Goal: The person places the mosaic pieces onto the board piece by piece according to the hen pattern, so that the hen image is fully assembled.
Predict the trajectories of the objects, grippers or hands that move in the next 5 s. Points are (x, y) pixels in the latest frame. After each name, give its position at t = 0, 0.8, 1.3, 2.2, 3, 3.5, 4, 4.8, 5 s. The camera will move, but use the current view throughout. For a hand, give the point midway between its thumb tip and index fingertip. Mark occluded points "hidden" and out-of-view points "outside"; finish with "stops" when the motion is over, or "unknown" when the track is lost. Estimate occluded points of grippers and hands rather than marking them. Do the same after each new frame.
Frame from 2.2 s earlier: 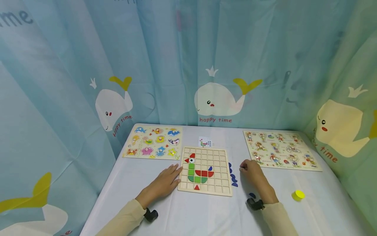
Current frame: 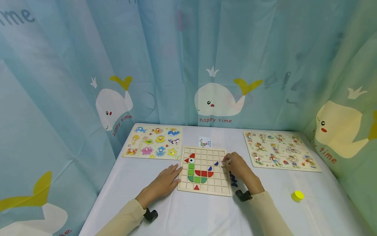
blue half-round mosaic piece: hidden (230, 165) (236, 165) (235, 164) (219, 168) (217, 170) stops
right hand: (231, 164) (237, 166) (242, 167) (240, 166) (224, 170) (225, 170) (236, 169) (241, 171) (245, 171)

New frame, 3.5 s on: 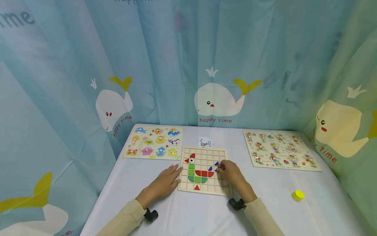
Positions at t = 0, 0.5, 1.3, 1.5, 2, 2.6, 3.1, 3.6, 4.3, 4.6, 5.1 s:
blue half-round mosaic piece: hidden hidden (234, 171) (237, 170) (239, 169) (239, 167) (222, 172) (218, 174) stops
right hand: (225, 170) (236, 169) (241, 171) (245, 171) (247, 170) (245, 169) (229, 175) (224, 177) (225, 176) (232, 171) (243, 173)

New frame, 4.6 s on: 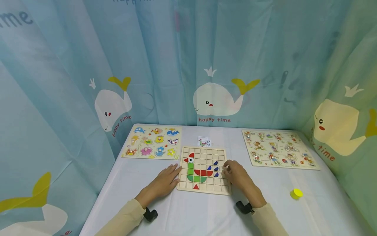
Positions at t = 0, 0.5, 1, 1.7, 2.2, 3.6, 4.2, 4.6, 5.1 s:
blue half-round mosaic piece: hidden (235, 171) (237, 170) (239, 170) (239, 169) (222, 163) stops
right hand: (231, 170) (242, 172) (244, 171) (246, 172) (245, 172) (230, 165) (230, 165) (231, 166) (240, 174)

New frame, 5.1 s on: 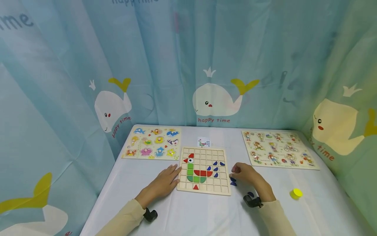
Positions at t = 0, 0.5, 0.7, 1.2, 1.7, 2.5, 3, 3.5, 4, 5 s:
blue half-round mosaic piece: (233, 179) (232, 178) (233, 176) (235, 174) (230, 170) (222, 169) stops
blue half-round mosaic piece: (233, 184) (233, 184) (233, 184) (233, 184) (233, 184) (233, 184) (233, 184) (233, 184) (233, 181) (232, 174)
right hand: (240, 175) (239, 177) (241, 177) (242, 177) (237, 172) (230, 171) (231, 172) (238, 175) (240, 183) (240, 177)

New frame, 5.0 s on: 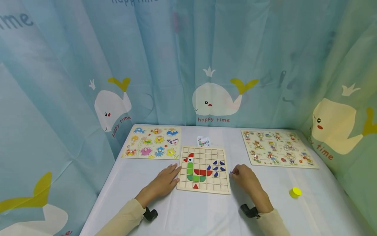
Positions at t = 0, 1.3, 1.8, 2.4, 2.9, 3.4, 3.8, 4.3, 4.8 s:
blue half-round mosaic piece: (232, 173) (224, 175) stops
blue half-round mosaic piece: (250, 193) (250, 193) (250, 193) (250, 193) (248, 191) (248, 186) (248, 187) (235, 179) hidden
right hand: (240, 176) (231, 177) (233, 178) (255, 187) (254, 190) (256, 189) (255, 189) (242, 183) unknown

